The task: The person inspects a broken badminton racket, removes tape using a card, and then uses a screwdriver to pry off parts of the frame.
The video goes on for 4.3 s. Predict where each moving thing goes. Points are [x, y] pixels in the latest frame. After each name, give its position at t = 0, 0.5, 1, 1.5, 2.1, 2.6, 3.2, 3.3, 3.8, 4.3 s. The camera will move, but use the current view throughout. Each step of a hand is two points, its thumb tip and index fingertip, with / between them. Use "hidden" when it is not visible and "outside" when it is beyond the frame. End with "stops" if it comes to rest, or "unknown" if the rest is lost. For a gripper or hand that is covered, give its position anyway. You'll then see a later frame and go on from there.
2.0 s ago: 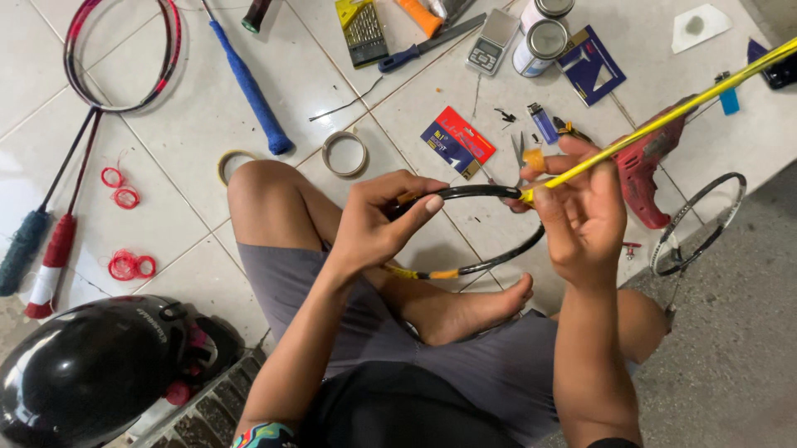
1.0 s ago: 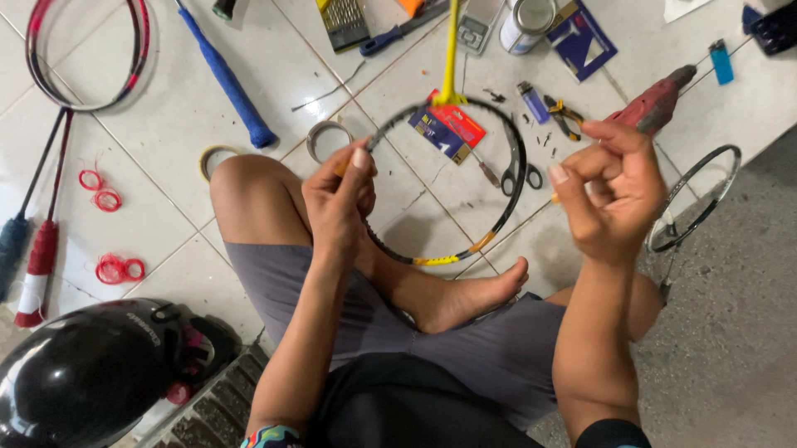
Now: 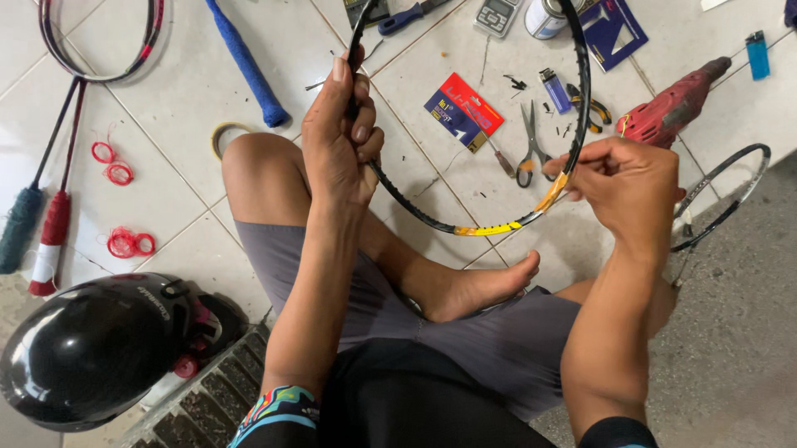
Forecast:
black and yellow unstrung badminton racket: [471, 100] [493, 102] [501, 118] [515, 132] [508, 139] [474, 152] [448, 145] stops
piece of orange tape: [502, 185] [472, 183] stops
piece of orange tape: [553, 192] [553, 192] [553, 192] [553, 192] [552, 203] [516, 219] [502, 218] [503, 224] [510, 222] [467, 200]
left hand: [339, 65]/[361, 53] [365, 61]/[383, 60] [391, 92]/[409, 86] [424, 136]/[439, 134] [550, 223]/[552, 207] [516, 220]/[524, 226] [506, 250]/[502, 210] [500, 258]/[497, 215] [494, 231]/[502, 220] [463, 212]/[465, 221]
right hand: [573, 164]/[570, 166] [571, 148]/[612, 84] [616, 131]/[615, 86] [625, 139]/[612, 95] [554, 163]/[550, 123] [528, 216]/[521, 142] [513, 200]/[516, 160] [518, 204]/[518, 171] [524, 202]/[523, 168] [491, 180]/[486, 155]

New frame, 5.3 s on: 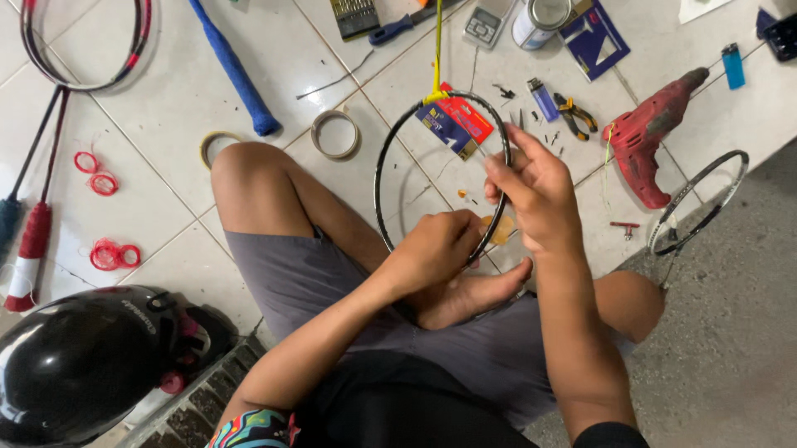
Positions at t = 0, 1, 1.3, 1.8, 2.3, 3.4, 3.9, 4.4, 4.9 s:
black and yellow unstrung badminton racket: [442, 168] [630, 143] [691, 227] [695, 252] [495, 127] [524, 133] [518, 107] [482, 111] [474, 125]
piece of orange tape: [498, 229] [411, 193] [427, 186] [391, 205] stops
left hand: [482, 233]/[480, 244] [409, 191]/[420, 184] [405, 205]/[431, 170] [527, 277]/[534, 244] [473, 224]/[512, 225] [414, 193]/[444, 174] [474, 247]/[472, 178] [461, 214]/[461, 159] [495, 245]/[436, 167]
right hand: [488, 162]/[505, 126] [666, 167]/[707, 123] [659, 154]/[660, 114] [620, 165]/[607, 127] [597, 151]/[595, 115] [617, 138]/[621, 98] [599, 124]/[585, 95] [552, 126]/[536, 138] [556, 125]/[549, 96]

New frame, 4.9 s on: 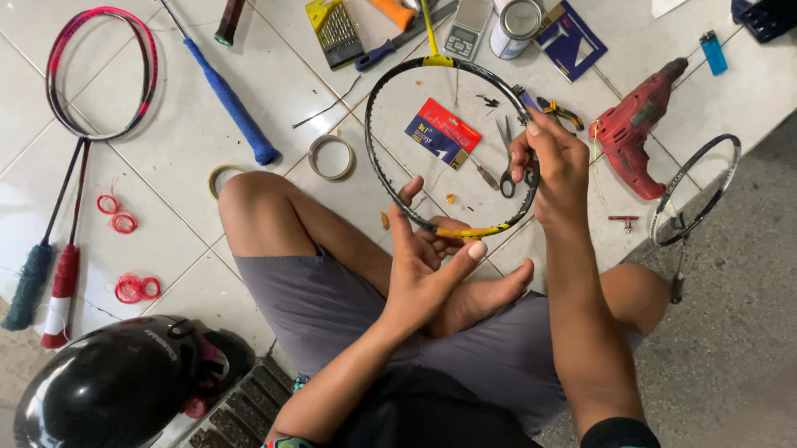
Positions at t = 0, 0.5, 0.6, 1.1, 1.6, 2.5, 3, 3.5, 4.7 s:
black and yellow unstrung badminton racket: [451, 137] [498, 126] [508, 132] [499, 149] [494, 136] [450, 109] [466, 102] [470, 102] [500, 95]
piece of orange tape: [463, 233] [474, 238] [477, 244] [467, 239] [441, 245] [405, 253] stops
piece of orange tape: hidden hidden hidden hidden hidden [507, 204] [518, 193] [524, 194] [556, 178]
left hand: [479, 249]/[417, 180] [472, 253]/[444, 195] [472, 253]/[449, 204] [457, 241]/[462, 235] [500, 277]/[487, 232] [503, 214]/[500, 159] [520, 210]/[520, 153] [525, 210]/[527, 157] [530, 197]/[557, 158]
right hand: [531, 129]/[523, 103] [599, 135]/[616, 85] [614, 145]/[646, 90] [612, 170]/[641, 108] [589, 134]/[590, 93] [540, 175]/[556, 148] [513, 196]/[530, 188] [529, 192]/[532, 199] [552, 204]/[552, 209]

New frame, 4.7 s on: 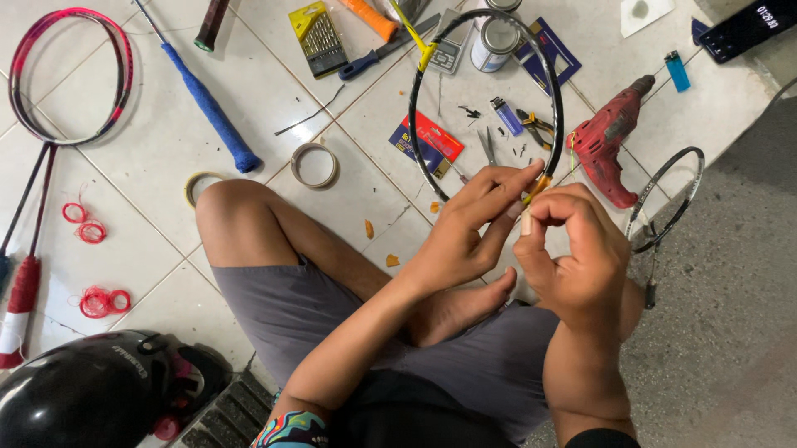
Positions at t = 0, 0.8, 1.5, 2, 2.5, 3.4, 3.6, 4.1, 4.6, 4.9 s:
black and yellow unstrung badminton racket: [483, 106] [435, 110] [439, 127] [433, 155] [429, 153] [453, 159] [456, 157] [456, 164] stops
piece of orange tape: [538, 187] [497, 195] [497, 213] [479, 235] [455, 241] [476, 254] [476, 251] [480, 259] [482, 270] [466, 270]
left hand: [513, 205]/[538, 167] [480, 193]/[482, 184] [476, 211]/[481, 207] [464, 254]/[466, 244] [454, 240]/[460, 236] [480, 262]/[478, 263] [472, 258]/[488, 246] [475, 263]/[488, 246] [481, 275]/[490, 258] [472, 273]/[482, 260]
right hand: [535, 212]/[535, 216] [508, 205]/[511, 201] [523, 201]/[516, 204] [473, 216]/[483, 227] [494, 217]/[474, 216] [515, 206]/[486, 213] [509, 202]/[483, 197] [510, 163]/[543, 113] [530, 178]/[524, 127] [525, 179]/[523, 127]

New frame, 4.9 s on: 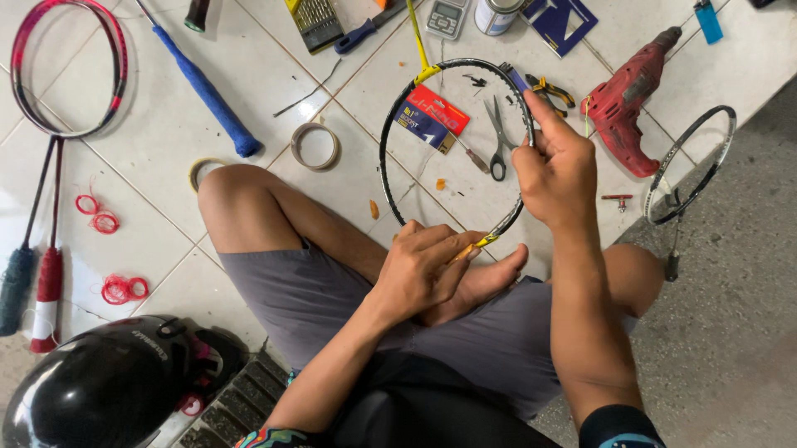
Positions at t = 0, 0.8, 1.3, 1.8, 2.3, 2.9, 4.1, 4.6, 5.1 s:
black and yellow unstrung badminton racket: [457, 143] [478, 118] [492, 114] [497, 103] [448, 93] [421, 127] outside outside outside
piece of orange tape: [467, 250] [472, 271] [476, 265] hidden hidden hidden hidden hidden hidden
left hand: [473, 253]/[484, 240] [512, 269]/[459, 269] [511, 273]/[468, 255] [369, 190]/[374, 218] [367, 126]/[374, 142] [282, 56]/[247, 72] [327, 13]/[339, 14] [344, 18]/[358, 31] [377, 107]/[382, 107]
right hand: [531, 152]/[527, 95] [572, 172]/[639, 102] [581, 180]/[658, 107] [568, 145]/[606, 76] [508, 151]/[551, 96] [646, 83]/[596, 84] outside outside [446, 172]/[443, 156]

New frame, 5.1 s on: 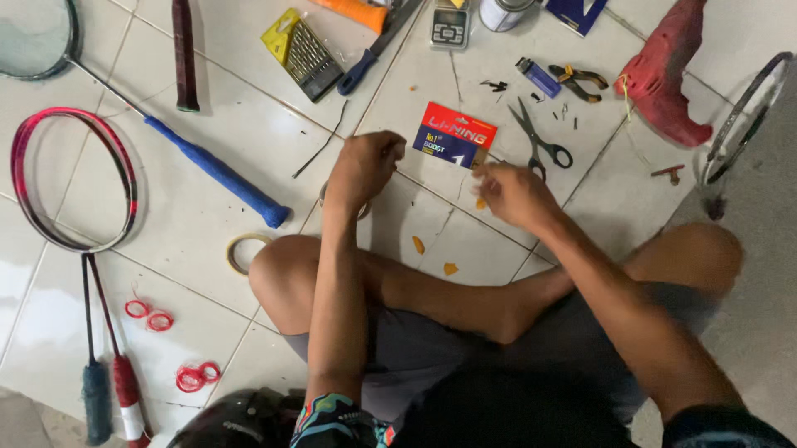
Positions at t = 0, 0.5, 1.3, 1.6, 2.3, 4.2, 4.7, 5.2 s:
piece of orange tape: [481, 203] [453, 272] [518, 157] [512, 156] [491, 170] hidden hidden [508, 100]
piece of orange tape: [418, 244] [417, 186] [415, 91] [470, 148] [484, 168] hidden hidden [509, 99]
piece of orange tape: [451, 268] [450, 270] [515, 154] [505, 154] [486, 167] hidden hidden [510, 98]
piece of orange tape: hidden hidden hidden [471, 148] [486, 168] hidden hidden [509, 100]
left hand: [399, 150]/[403, 147] [419, 240]/[402, 236] [412, 94]/[408, 93] [476, 145]/[466, 141] [490, 174]/[482, 155] unknown
right hand: [481, 192]/[475, 177] [459, 269]/[456, 262] [517, 155]/[523, 153] [511, 154]/[518, 150] [501, 177]/[502, 176] [512, 168]/[507, 154] [508, 162]/[509, 156] [510, 108]/[512, 91]

